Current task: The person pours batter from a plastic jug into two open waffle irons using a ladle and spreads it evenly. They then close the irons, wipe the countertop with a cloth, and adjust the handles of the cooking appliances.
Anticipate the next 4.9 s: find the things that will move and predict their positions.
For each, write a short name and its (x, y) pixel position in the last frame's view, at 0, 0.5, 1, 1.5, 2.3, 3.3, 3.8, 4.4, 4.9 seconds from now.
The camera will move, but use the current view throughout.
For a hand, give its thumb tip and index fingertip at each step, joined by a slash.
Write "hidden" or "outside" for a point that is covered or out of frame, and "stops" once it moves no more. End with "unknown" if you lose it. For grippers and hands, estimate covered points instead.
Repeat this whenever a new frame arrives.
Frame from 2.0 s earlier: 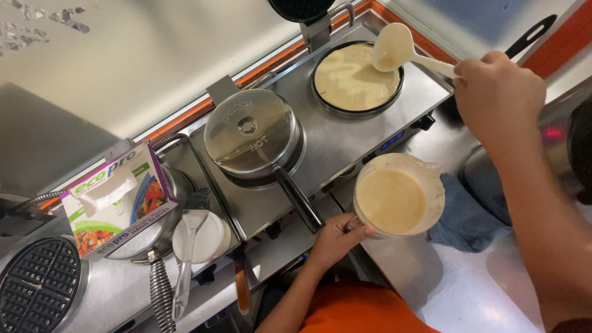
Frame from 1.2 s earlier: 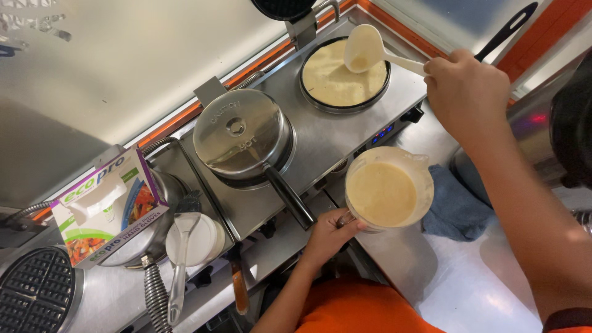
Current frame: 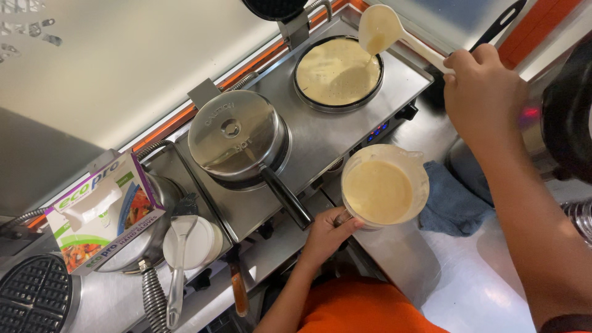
white plastic ladle: (409, 40) (405, 61) (397, 76) (393, 91) (508, 264) hidden hidden hidden hidden
clear plastic batter jug: (385, 186) (386, 186) (386, 186) (389, 187) (449, 243) (549, 269) stops
round steel waffle iron lid with black handle: (275, 6) (275, 6) (275, 6) (275, 6) (275, 6) (275, 6) outside outside (341, 44)
left hand: (359, 221)/(353, 228) (361, 221)/(352, 228) (361, 221)/(350, 230) (363, 221)/(350, 232) (402, 248)/(385, 257) (394, 220)/(378, 211) (356, 212)/(349, 214) (347, 199)/(353, 197) (347, 199)/(347, 197)
right hand: (452, 74)/(453, 66) (452, 99)/(455, 88) (444, 109)/(444, 100) (435, 110)/(440, 100) outside (433, 27)/outside unknown

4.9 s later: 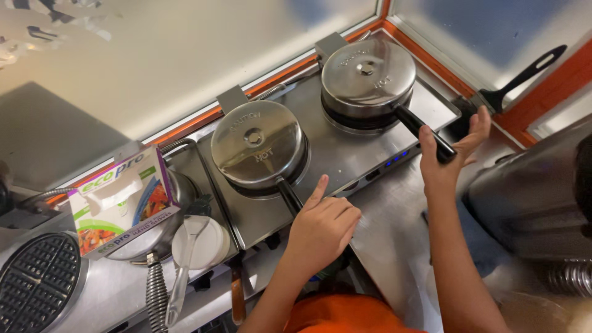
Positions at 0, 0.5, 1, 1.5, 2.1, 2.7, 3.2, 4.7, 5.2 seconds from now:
round steel waffle iron lid with black handle: (368, 74) (363, 100) stops
blue cleaning cloth: (476, 242) (476, 242) (476, 242) (442, 207) (369, 149) (267, 219) (242, 239) (472, 239) (431, 245)
left hand: (354, 221)/(354, 219) (356, 219)/(354, 216) (351, 240)/(354, 234) (336, 268)/(339, 266) (322, 286)/(323, 283) (303, 303)/(302, 297) (308, 306)/(306, 301) (373, 288)/(373, 283) (345, 263)/(350, 254)
right hand: (424, 128)/(484, 109) (405, 178)/(438, 160) (425, 205)/(428, 191) (453, 222)/(450, 210) (383, 164)/(381, 148) (291, 231)/(281, 212) (270, 249)/(251, 242) (439, 267)/(448, 242) (453, 195)/(466, 166)

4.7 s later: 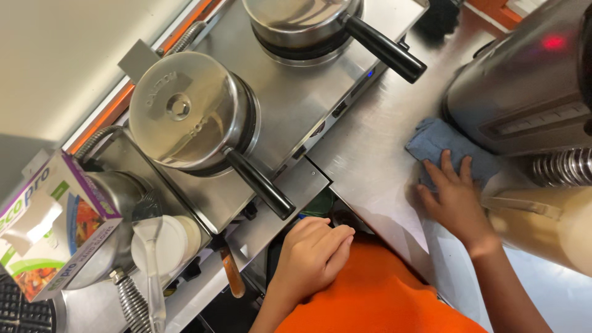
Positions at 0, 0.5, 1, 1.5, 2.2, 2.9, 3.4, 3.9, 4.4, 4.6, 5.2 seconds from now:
round steel waffle iron lid with black handle: (301, 13) (301, 13) (285, 4) outside outside (232, 75) stops
blue cleaning cloth: (449, 153) (405, 174) stops
left hand: (349, 238)/(349, 232) (311, 224)/(314, 214) (296, 211)/(297, 209) (296, 208)/(291, 211) (297, 207)/(293, 210) (307, 232)/(301, 232) outside (149, 271)/(131, 275) (154, 279)/(133, 274) (109, 262)/(93, 261) (42, 185)/(65, 173)
right hand: (419, 189)/(425, 162) (421, 113)/(433, 73) (398, 65)/(385, 66) (395, 62)/(392, 66) (401, 61)/(394, 69) (387, 92)/(377, 99) (245, 231)/(233, 235) (227, 234)/(215, 234) (226, 235)/(214, 234) (229, 234)/(216, 232) (234, 228)/(222, 226)

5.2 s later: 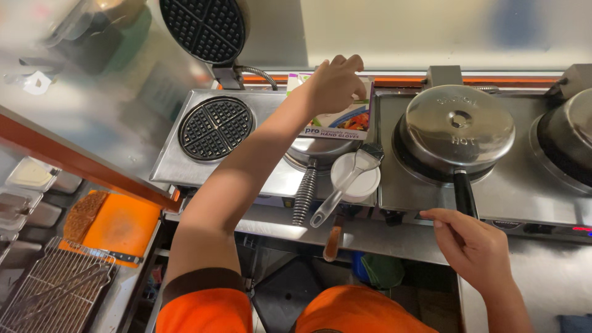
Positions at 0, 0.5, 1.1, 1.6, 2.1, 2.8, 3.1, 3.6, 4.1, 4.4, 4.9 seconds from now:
round steel waffle iron lid with black handle: (571, 131) (571, 131) (571, 131) (571, 131) (571, 131) (571, 131) outside outside outside outside outside
left hand: (348, 93)/(361, 98) (352, 95)/(360, 87) (457, 234)/(456, 222) (558, 263)/(552, 249) (527, 258)/(509, 249) outside outside outside outside outside outside
right hand: (436, 220)/(428, 210) (447, 222)/(439, 211) (450, 223)/(447, 221) (427, 238)/(431, 223) (423, 234)/(423, 222) (512, 266)/(516, 253) outside outside outside outside outside

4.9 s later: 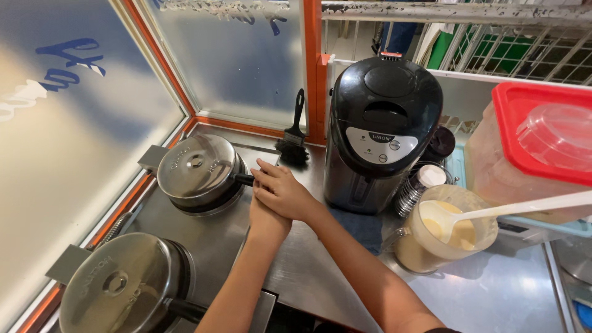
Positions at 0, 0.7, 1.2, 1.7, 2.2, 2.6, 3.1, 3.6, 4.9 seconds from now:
left hand: (287, 198)/(284, 172) (253, 289)/(248, 298) (243, 287)/(242, 317) (242, 287)/(240, 318) (242, 288)/(240, 319) (241, 292)/(240, 322) (242, 291)/(240, 323) (240, 290)/(239, 322) (233, 282)/(235, 311)
right hand: (258, 191)/(252, 172) (263, 198)/(266, 183) (254, 197)/(268, 190) (252, 194)/(267, 189) (251, 192)/(266, 190) (250, 178)/(262, 188) (252, 177)/(261, 186) stops

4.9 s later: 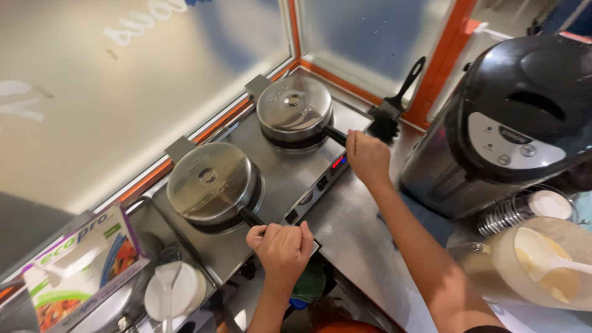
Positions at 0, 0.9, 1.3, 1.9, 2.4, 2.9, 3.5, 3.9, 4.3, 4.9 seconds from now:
round steel waffle iron lid with black handle: (294, 105) (285, 108) (288, 110) (295, 109) (293, 111) (280, 112) (302, 110) (348, 114) stops
left hand: (304, 222)/(298, 247) (303, 221)/(296, 243) (306, 222)/(300, 214) (310, 227)/(307, 233) (297, 231)/(296, 216) (303, 197)/(306, 224) (326, 203)/(317, 219) (340, 212)/(325, 220) (310, 217)/(305, 222) (305, 204)/(300, 212)
right hand: (349, 131)/(353, 144) (347, 126)/(352, 138) (347, 127)/(352, 139) (350, 126)/(355, 140) (353, 125)/(351, 122) (349, 126)/(347, 128) (342, 142)/(343, 126) (350, 158)/(357, 129) (367, 253)/(359, 213) outside

